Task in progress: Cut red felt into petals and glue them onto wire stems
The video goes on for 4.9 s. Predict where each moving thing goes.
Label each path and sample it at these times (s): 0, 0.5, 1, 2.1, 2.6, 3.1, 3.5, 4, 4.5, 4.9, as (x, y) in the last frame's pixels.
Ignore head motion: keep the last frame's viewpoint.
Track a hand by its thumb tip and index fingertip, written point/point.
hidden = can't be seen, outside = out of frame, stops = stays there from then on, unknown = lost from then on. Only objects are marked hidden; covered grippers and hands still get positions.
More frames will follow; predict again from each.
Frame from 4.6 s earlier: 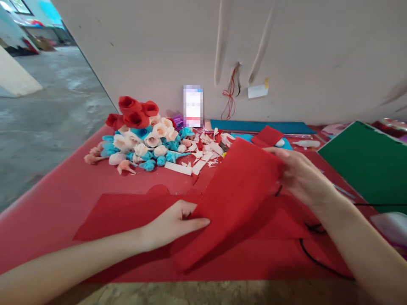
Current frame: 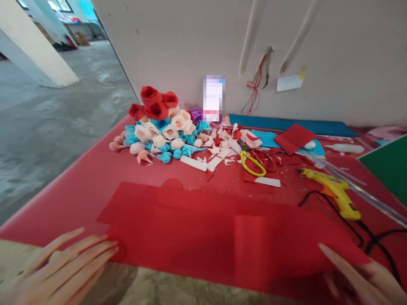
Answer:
long red felt strip: (232, 246) (219, 245) (206, 244) (210, 240) stops
small red felt square: hidden hidden hidden (183, 186) (180, 184) (178, 183) (174, 175) (264, 192) (279, 204) (291, 212)

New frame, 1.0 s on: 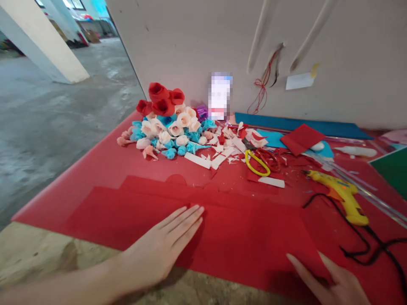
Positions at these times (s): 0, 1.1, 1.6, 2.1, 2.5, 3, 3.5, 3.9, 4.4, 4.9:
small red felt square: hidden (188, 183) (186, 181) (185, 179) (181, 171) (269, 192) (279, 204) (291, 213) (303, 223) (303, 223)
left hand: (167, 242)/(201, 223) (197, 242)/(209, 213) (197, 242)/(208, 213) unknown

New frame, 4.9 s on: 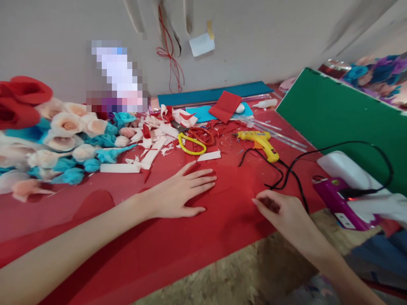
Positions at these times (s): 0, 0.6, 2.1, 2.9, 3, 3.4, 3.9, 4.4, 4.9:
long red felt strip: (159, 240) (160, 237) (145, 244) (138, 246) (137, 246) (133, 245) (116, 248) (117, 245) (117, 237)
left hand: (204, 209)/(218, 184) (205, 204)/(221, 178) (201, 204)/(219, 180) (196, 199)/(218, 180) (197, 194)/(218, 181) (205, 180)/(218, 181) (186, 230)/(201, 209) (184, 237)/(201, 211) (184, 237)/(200, 210)
right hand: (255, 200)/(257, 206) (254, 200)/(255, 205) (235, 235)/(225, 209) (205, 244)/(194, 219) (200, 243)/(194, 218) (194, 251)/(196, 220) (203, 259)/(197, 225) (207, 259)/(197, 225) (216, 251)/(208, 209)

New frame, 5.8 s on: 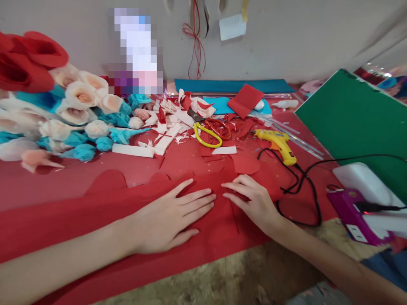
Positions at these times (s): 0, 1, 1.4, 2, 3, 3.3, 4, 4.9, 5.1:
long red felt strip: (127, 220) (127, 220) (127, 220) (132, 235) (142, 233) (148, 245) (148, 251) (147, 232) (142, 233)
small red felt square: (248, 169) (246, 171) (222, 166) (96, 168) (70, 186) (63, 188) (57, 218) hidden hidden
left hand: (197, 229)/(217, 205) (196, 231)/(218, 206) (189, 199)/(201, 177) (82, 188)/(94, 171) (26, 229)/(58, 223) outside/(57, 272) outside/(52, 285) (64, 244)/(90, 233) (63, 245)/(90, 234)
right hand: (226, 193)/(221, 187) (256, 171)/(244, 163) (232, 159)/(225, 157) (108, 143)/(109, 145) (83, 167)/(92, 169) (83, 163)/(81, 170) (90, 187)/(88, 197) (94, 162)/(91, 167) (120, 164)/(121, 172)

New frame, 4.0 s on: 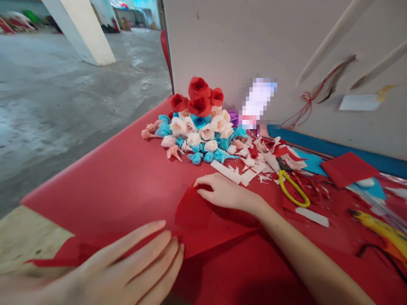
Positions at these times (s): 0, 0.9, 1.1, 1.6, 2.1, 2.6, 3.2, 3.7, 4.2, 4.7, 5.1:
long red felt strip: (210, 275) (206, 254) (204, 253) (211, 261) (214, 268) (217, 267) (307, 246) outside outside outside outside
left hand: (155, 283)/(182, 264) (184, 229)/(191, 227) (183, 229)/(190, 229) (194, 251)/(204, 250) (206, 273)/(220, 279) (199, 264)/(215, 271) (246, 223)/(255, 190) outside/(308, 301) (306, 146)/(296, 151) (319, 175)/(304, 179) (320, 176)/(303, 181)
right hand: (202, 191)/(195, 196) (218, 176)/(211, 178) (241, 191)/(235, 195) (329, 298)/outside outside outside outside unknown

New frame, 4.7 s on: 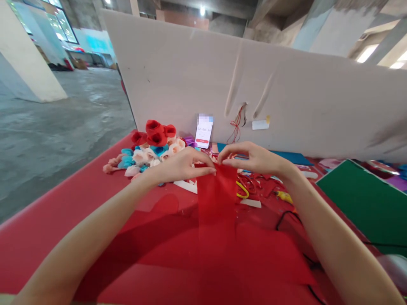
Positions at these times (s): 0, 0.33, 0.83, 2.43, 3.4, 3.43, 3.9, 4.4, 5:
long red felt strip: (218, 233) (214, 232) (204, 230) (211, 231) (224, 231) (225, 231) (228, 224) (230, 225) (234, 223)
left hand: (215, 171)/(214, 175) (213, 171)/(211, 176) (209, 175)/(202, 184) (211, 172)/(192, 180) (227, 171)/(233, 166) (229, 175)/(235, 169) (229, 179)/(229, 181) (228, 175)/(229, 179) (230, 174)/(245, 172)
right hand: (224, 164)/(219, 166) (223, 166)/(219, 176) (240, 165)/(246, 173) (235, 170)/(230, 163) (252, 162)/(243, 163) (252, 161)/(244, 163) (262, 154)/(257, 146) (254, 177)/(244, 175) (262, 180)/(256, 173)

